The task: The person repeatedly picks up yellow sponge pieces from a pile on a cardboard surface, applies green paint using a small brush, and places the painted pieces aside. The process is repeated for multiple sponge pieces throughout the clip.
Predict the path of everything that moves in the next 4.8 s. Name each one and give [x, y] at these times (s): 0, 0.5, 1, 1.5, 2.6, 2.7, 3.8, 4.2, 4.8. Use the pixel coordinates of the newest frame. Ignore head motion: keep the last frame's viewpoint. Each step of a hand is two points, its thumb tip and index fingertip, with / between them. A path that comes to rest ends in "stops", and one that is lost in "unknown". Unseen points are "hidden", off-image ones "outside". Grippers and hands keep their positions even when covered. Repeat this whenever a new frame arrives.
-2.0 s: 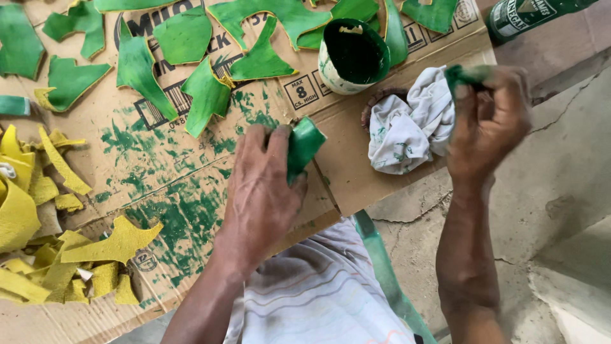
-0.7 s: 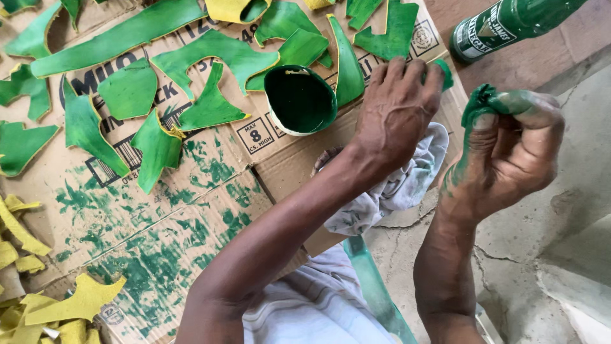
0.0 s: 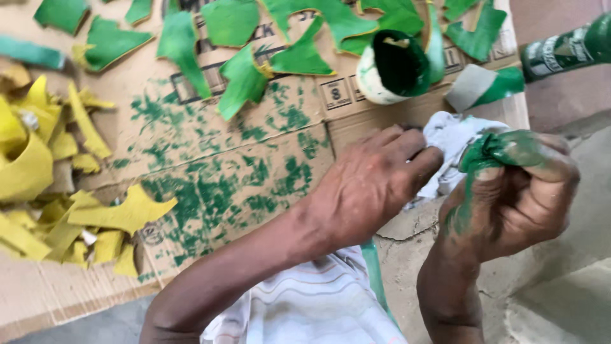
small green paint-soaked dauber: [480, 153] [282, 167] [232, 180] [244, 182] [256, 171] [254, 170] [211, 163] [210, 161] [233, 148]
pointed star-like sponge piece: [131, 211] [131, 211] [116, 211] [131, 190] [219, 187] [221, 178] [215, 184] [219, 193] [217, 168]
left hand: [417, 179]/[437, 153] [256, 202]/[243, 195] [125, 227]/[129, 192] [133, 206]/[127, 185] [223, 207]/[232, 178] [224, 210]/[237, 180] [253, 240]/[239, 201] [249, 265]/[249, 221] [254, 217]/[244, 177]
right hand: [488, 162]/[504, 155] [284, 171]/[299, 162] [236, 186]/[246, 175] [247, 186]/[257, 178] [262, 176]/[269, 166] [261, 177]/[269, 165] [215, 167]/[218, 158] [217, 166]/[218, 158] [238, 152]/[243, 143]

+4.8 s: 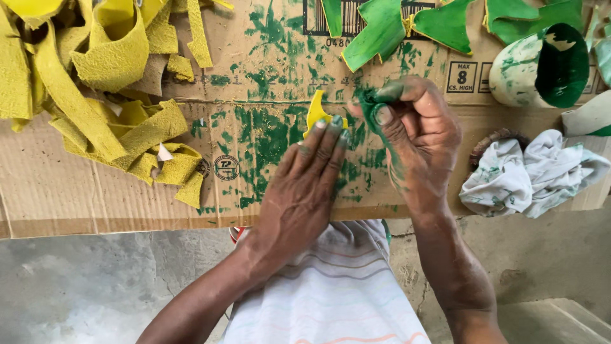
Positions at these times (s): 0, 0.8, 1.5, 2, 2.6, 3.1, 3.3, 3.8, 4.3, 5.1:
small green paint-soaked dauber: [372, 102] [377, 147] [503, 98] [600, 60] [406, 106] [409, 126] [411, 141] [397, 124] [398, 154] [383, 144]
pointed star-like sponge piece: [320, 117] [358, 139] [425, 135] [413, 123] [399, 128] [397, 128] [399, 126] [397, 127] [401, 128] [408, 123]
left hand: [335, 181]/[341, 135] [342, 144]/[355, 85] [406, 155]/[428, 99] [378, 144]/[396, 107] [375, 138]/[378, 121] [367, 138]/[373, 117] [365, 138]/[372, 118] [373, 136]/[374, 121] [369, 138]/[376, 113] [370, 141]/[381, 112]
right hand: [381, 109]/[384, 101] [384, 162]/[393, 148] [559, 56]/[548, 60] [604, 90]/[608, 80] [410, 121]/[415, 109] [410, 129]/[416, 115] [408, 151]/[413, 138] [405, 137]/[405, 124] [400, 163]/[400, 156] [394, 159]/[393, 147]

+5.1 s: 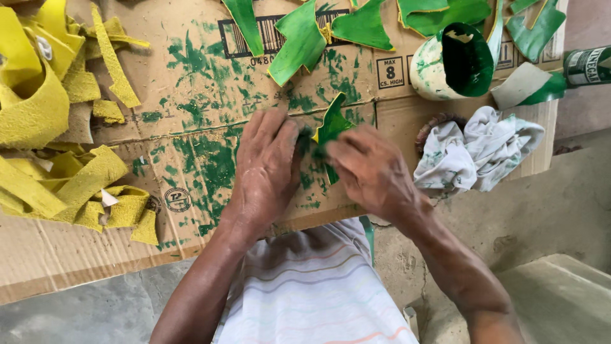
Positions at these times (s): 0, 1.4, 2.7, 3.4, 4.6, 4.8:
small green paint-soaked dauber: [321, 151] [353, 78] [349, 123] [333, 152] [333, 184] [334, 132]
left hand: [300, 153]/[301, 125] [314, 136]/[309, 121] [310, 139]/[310, 125] [307, 141]/[308, 123] stops
right hand: [335, 163]/[330, 153] [355, 83]/[364, 77] [354, 119]/[361, 112] [338, 158]/[340, 152] [339, 186]/[341, 182] [340, 142]/[342, 136]

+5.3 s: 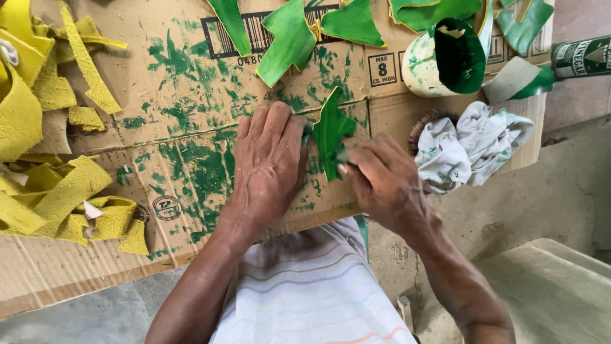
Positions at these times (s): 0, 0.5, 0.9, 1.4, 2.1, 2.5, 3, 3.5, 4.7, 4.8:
small green paint-soaked dauber: [342, 159] [344, 119] [357, 72] [345, 129] [264, 153] [54, 107] outside outside [25, 113] [41, 116]
pointed star-like sponge piece: [331, 127] [328, 131] [325, 134] [305, 139] [170, 164] outside outside outside hidden hidden
left hand: [299, 145]/[301, 125] [302, 144]/[302, 127] [297, 148]/[300, 124] [283, 151]/[282, 112] [181, 179]/[166, 140] outside outside outside outside outside
right hand: [345, 164]/[347, 157] [343, 129]/[348, 119] [361, 76]/[375, 82] [350, 136]/[362, 126] [265, 163]/[281, 145] [83, 118]/[70, 75] outside outside [52, 131]/[44, 94] [64, 129]/[54, 98]

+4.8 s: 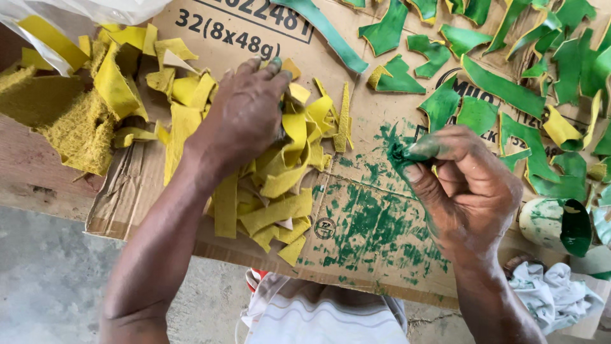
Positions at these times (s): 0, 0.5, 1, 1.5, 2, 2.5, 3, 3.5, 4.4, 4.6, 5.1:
small green paint-soaked dauber: [400, 155] [409, 153] [544, 197] [551, 237] [557, 240] [548, 240] [533, 229] [518, 233] [469, 211] [465, 209] [476, 205]
long wavy sponge piece: hidden [255, 66] [353, 68] [455, 197] [441, 214] [430, 220] [438, 215] [446, 209] [432, 225] [434, 220] [422, 222]
left hand: [265, 98]/[286, 74] [243, 34]/[245, 14] [333, 65]/[327, 50] [430, 233]/[455, 211] [437, 252]/[460, 225] [461, 240]/[472, 204] [446, 243]/[472, 212] [445, 244]/[463, 208] [410, 268]/[410, 227] [434, 266]/[439, 225] [363, 292]/[384, 261]
right hand: [408, 166]/[421, 152] [417, 164]/[429, 147] [547, 202]/[565, 194] [552, 244]/[563, 240] [557, 246]/[566, 241] [552, 249]/[557, 240] [536, 236]/[541, 230] [520, 238]/[528, 234] [471, 218]/[475, 213] [468, 216]/[471, 211] [479, 211]/[482, 207]

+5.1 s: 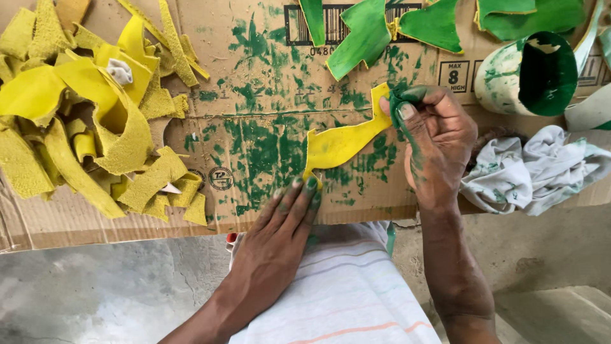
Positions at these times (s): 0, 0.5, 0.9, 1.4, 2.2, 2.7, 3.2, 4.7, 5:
small green paint-soaked dauber: [399, 98] [445, 107] [564, 150] [555, 66] [516, 129] [402, 130] [372, 165] [400, 111] [396, 108]
long wavy sponge piece: [339, 144] [376, 122] [400, 150] [404, 144] [379, 148] [380, 155] [382, 151] [379, 157] [377, 157]
left hand: [297, 238]/[311, 201] [336, 164]/[353, 126] [380, 158]/[396, 134] [385, 155]/[410, 131] [346, 140]/[360, 123] [332, 172]/[350, 148] [327, 177]/[355, 152] [330, 176]/[350, 155] [326, 178]/[349, 155]
right hand: [404, 107]/[408, 99] [460, 117]/[466, 106] [577, 165]/[580, 153] [567, 75]/[571, 74] [530, 139]/[539, 135] [409, 143]/[411, 132] [376, 166]/[377, 158] [406, 117]/[412, 105] [402, 112]/[411, 98]

